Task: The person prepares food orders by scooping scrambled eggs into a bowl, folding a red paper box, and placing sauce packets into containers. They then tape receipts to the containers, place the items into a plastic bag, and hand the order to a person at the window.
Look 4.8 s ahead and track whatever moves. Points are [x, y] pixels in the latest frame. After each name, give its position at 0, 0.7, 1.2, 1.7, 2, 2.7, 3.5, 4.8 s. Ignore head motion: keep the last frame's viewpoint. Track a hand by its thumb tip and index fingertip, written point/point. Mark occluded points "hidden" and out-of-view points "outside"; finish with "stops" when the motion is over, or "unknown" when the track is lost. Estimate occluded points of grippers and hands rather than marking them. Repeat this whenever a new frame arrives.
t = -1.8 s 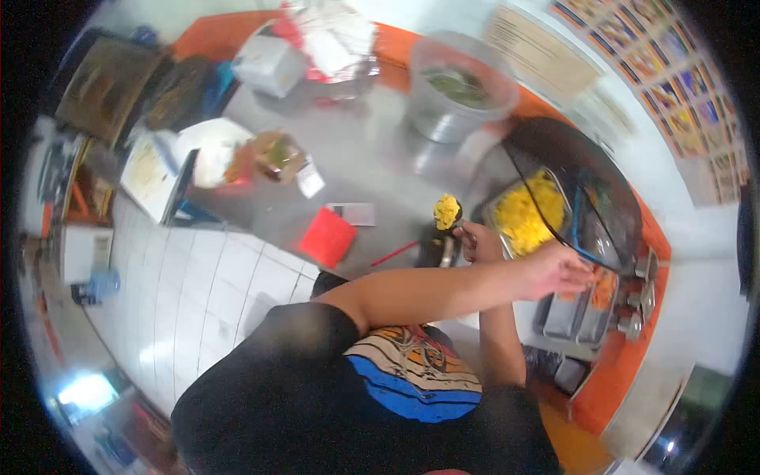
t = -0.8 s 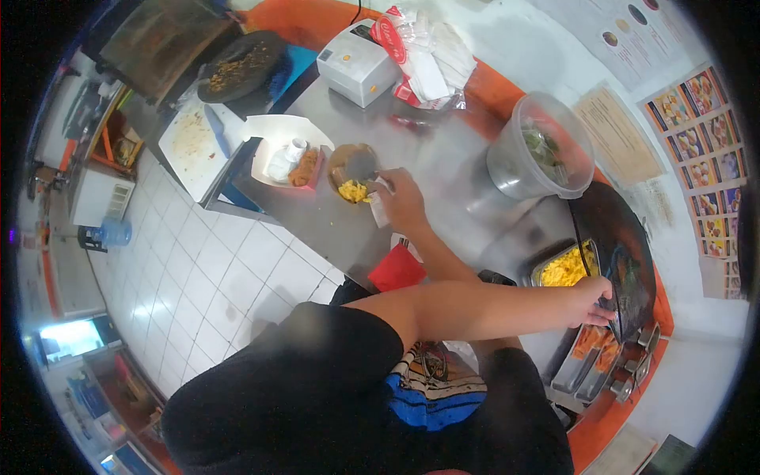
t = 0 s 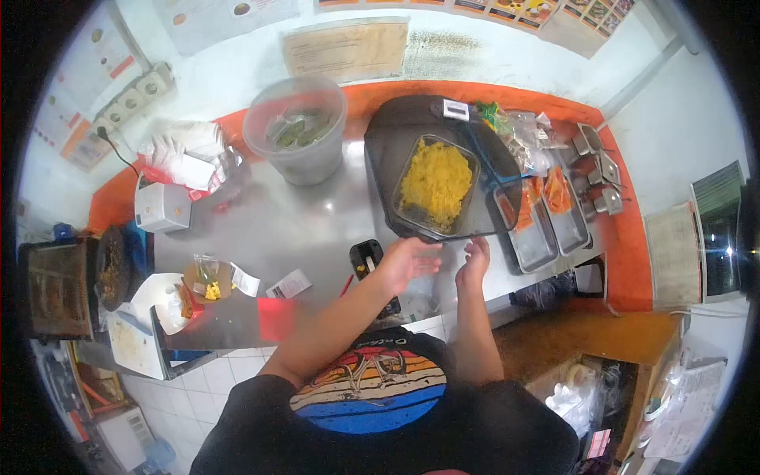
black mesh food cover: [439, 166] [432, 194] stops
left hand: [423, 242]/[429, 243] [363, 298]/[378, 297] [189, 312]/[184, 302] [194, 305]/[193, 301] [196, 308]/[194, 304] [191, 290]/[191, 274] [185, 306]/[178, 290] [190, 290]/[185, 275]
right hand: [471, 241]/[476, 231] [477, 262]/[475, 259] [283, 258]/[276, 240] [206, 281]/[197, 250] [205, 283]/[193, 264] [200, 288]/[196, 276] [220, 295]/[207, 279] [211, 303]/[206, 278]

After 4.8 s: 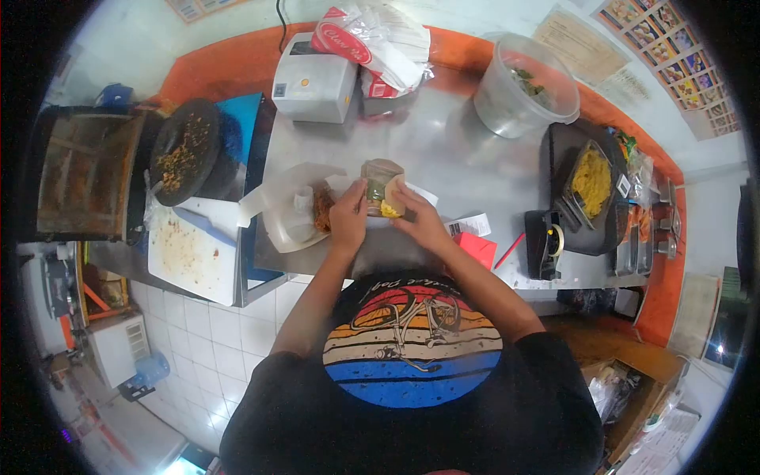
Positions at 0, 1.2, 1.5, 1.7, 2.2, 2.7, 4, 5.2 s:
brown paper box: [382, 189] [382, 189] [386, 195] [388, 200] [391, 213] [392, 236] [398, 250] [397, 248]
left hand: [363, 200]/[361, 180] [378, 196]/[381, 185] [378, 197]/[380, 177] [380, 196]/[386, 180] [377, 214]/[389, 192] [384, 244]/[390, 226] [389, 251]/[386, 245] [389, 247]/[385, 237]
right hand: [394, 224]/[396, 192] [402, 210]/[405, 207] [403, 203]/[404, 202] [405, 202]/[406, 202] [398, 212]/[407, 204] [395, 232]/[405, 219] [398, 248]/[396, 240] [398, 244]/[392, 229]

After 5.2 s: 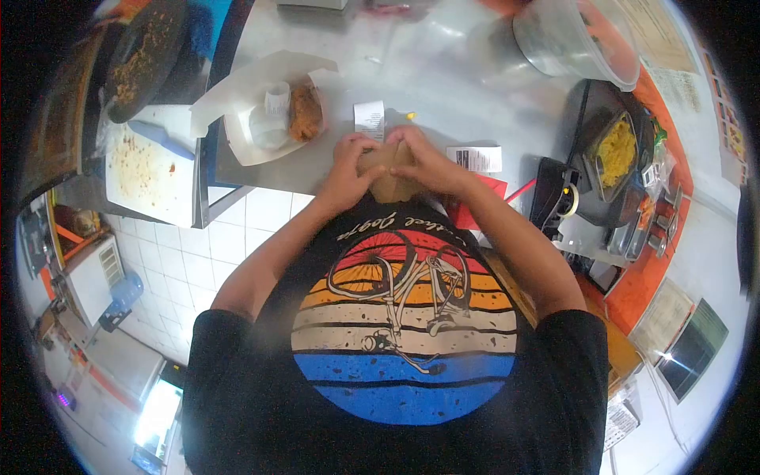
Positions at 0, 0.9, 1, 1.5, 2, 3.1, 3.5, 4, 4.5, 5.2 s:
white printed receipt: [369, 118] [369, 118] [369, 118] [369, 118] [369, 118] [369, 118] [369, 118] [369, 118] [398, 106] [374, 165]
left hand: [381, 169]/[378, 154] [374, 143]/[369, 135] [373, 144]/[368, 135] [388, 200]/[355, 146] [387, 202]/[358, 146] [372, 194]/[350, 147] [372, 191]/[383, 168] [390, 146]/[383, 126] [401, 110]/[398, 93] [369, 162]/[366, 138]
right hand: [393, 167]/[388, 146] [389, 138]/[395, 133] [391, 138]/[397, 132] [439, 136]/[443, 128] [564, 224]/[566, 217] [431, 194]/[434, 188] [394, 165]/[413, 150] [561, 186]/[563, 185] [568, 229]/[571, 222] [548, 250]/[547, 248]

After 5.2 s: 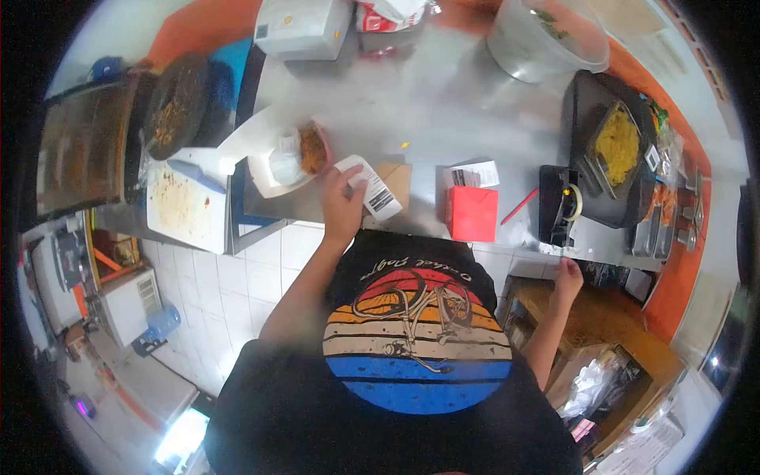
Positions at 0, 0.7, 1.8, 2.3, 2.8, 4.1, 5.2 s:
brown paper box: [391, 186] [382, 184] [389, 184] [385, 174] [379, 172] stops
white printed receipt: [471, 175] [471, 175] [471, 175] [471, 175] [471, 175] [479, 240] [468, 219]
left hand: [364, 185]/[358, 165] [368, 189]/[348, 169] [384, 196]/[356, 171] [381, 185]/[354, 173] [373, 199]/[326, 186] [493, 249]/[491, 239] [463, 228]/[485, 214]
right hand: [563, 259]/[563, 258] [389, 193]/[397, 179] [406, 209]/[411, 199] [413, 193]/[413, 185] [487, 167]/[481, 157] [582, 249]/[585, 243] [487, 218]/[493, 203]

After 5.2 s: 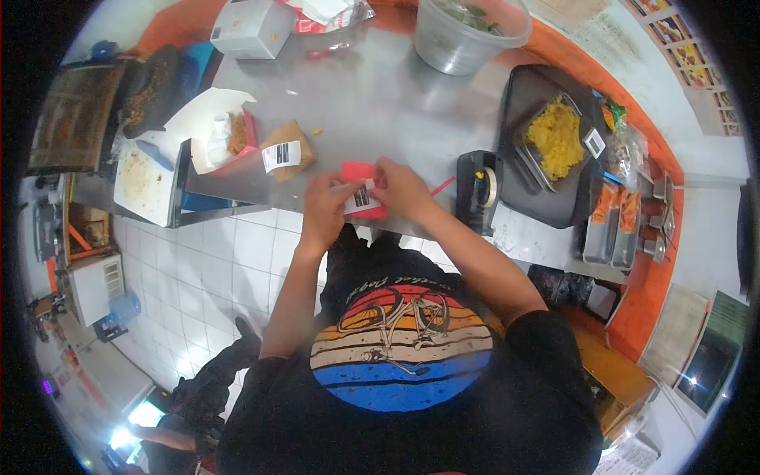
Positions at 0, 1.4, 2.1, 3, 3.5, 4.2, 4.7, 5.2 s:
brown paper box: [286, 151] [286, 151] [313, 124] [291, 142] [326, 125] hidden hidden hidden
small red paper box: [361, 190] [399, 137] hidden hidden hidden hidden hidden hidden
white printed receipt: [281, 156] [281, 156] hidden [289, 140] [320, 122] hidden hidden hidden
white printed receipt: [362, 197] [394, 142] hidden hidden hidden hidden hidden hidden
left hand: [342, 198]/[363, 183] [239, 196]/[233, 187] [201, 171]/[198, 159] [214, 169]/[210, 163] [216, 173]/[211, 165] [249, 328]/[248, 324] [266, 372]/[271, 368] [246, 377]/[253, 374]
right hand: [370, 191]/[380, 177] [332, 169]/[337, 157] [302, 142]/[295, 126] [248, 148]/[253, 139] [281, 165]/[282, 151] [237, 197]/[235, 184] [194, 293]/[192, 282] [215, 296]/[215, 285]

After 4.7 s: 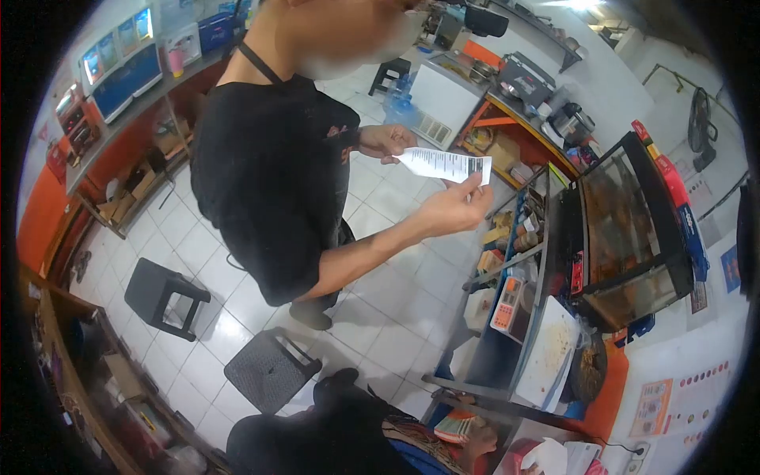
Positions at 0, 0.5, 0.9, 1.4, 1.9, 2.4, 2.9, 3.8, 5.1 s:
left hand: [321, 406]/[321, 407] [328, 387]/[326, 393] [321, 390]/[320, 394] [315, 394]/[316, 397] [325, 397]/[326, 398] [343, 394]/[340, 393] [333, 395]/[336, 393] [354, 379]/[355, 375] [535, 451]/[531, 447]
right hand: [475, 435]/[482, 431] [458, 445]/[464, 444] [447, 452]/[453, 451] [439, 453]/[445, 453] [443, 448]/[449, 448] [445, 452]/[450, 452] [440, 460]/[445, 461] outside outside

